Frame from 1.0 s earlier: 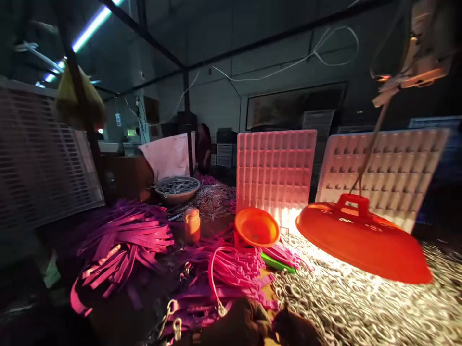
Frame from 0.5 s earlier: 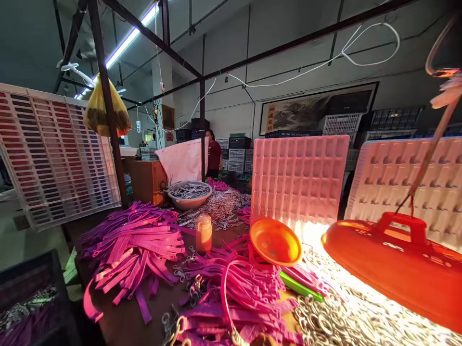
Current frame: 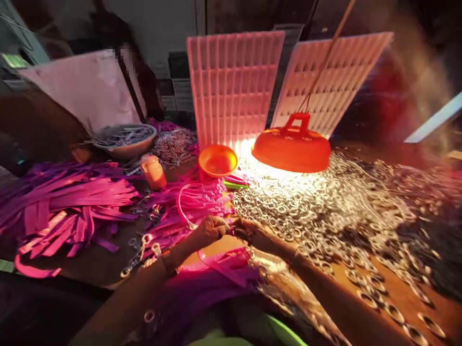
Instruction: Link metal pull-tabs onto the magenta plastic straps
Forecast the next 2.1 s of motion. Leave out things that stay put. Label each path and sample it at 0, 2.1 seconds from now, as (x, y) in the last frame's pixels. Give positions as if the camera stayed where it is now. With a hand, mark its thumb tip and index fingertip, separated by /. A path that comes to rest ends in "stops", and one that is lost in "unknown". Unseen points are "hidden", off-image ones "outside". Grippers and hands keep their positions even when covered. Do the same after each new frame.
magenta plastic strap: (204, 258) (216, 253)
right hand: (235, 231)/(233, 236) (242, 237)/(235, 225)

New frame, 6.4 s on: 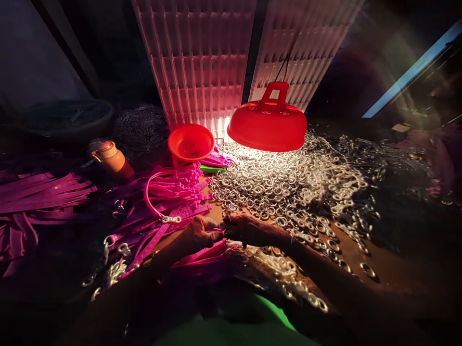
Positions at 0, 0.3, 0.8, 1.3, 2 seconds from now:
metal pull-tab: (223, 227) (225, 232) (226, 232) (225, 230) (225, 238)
left hand: (228, 233)/(216, 239) (228, 239)/(213, 245) (227, 234)/(219, 243) (218, 231)/(220, 239) (218, 240)/(216, 246)
right hand: (224, 233)/(234, 234) (223, 238)/(229, 242) (227, 237)/(236, 244) (230, 242)/(235, 243) (232, 252)/(235, 259)

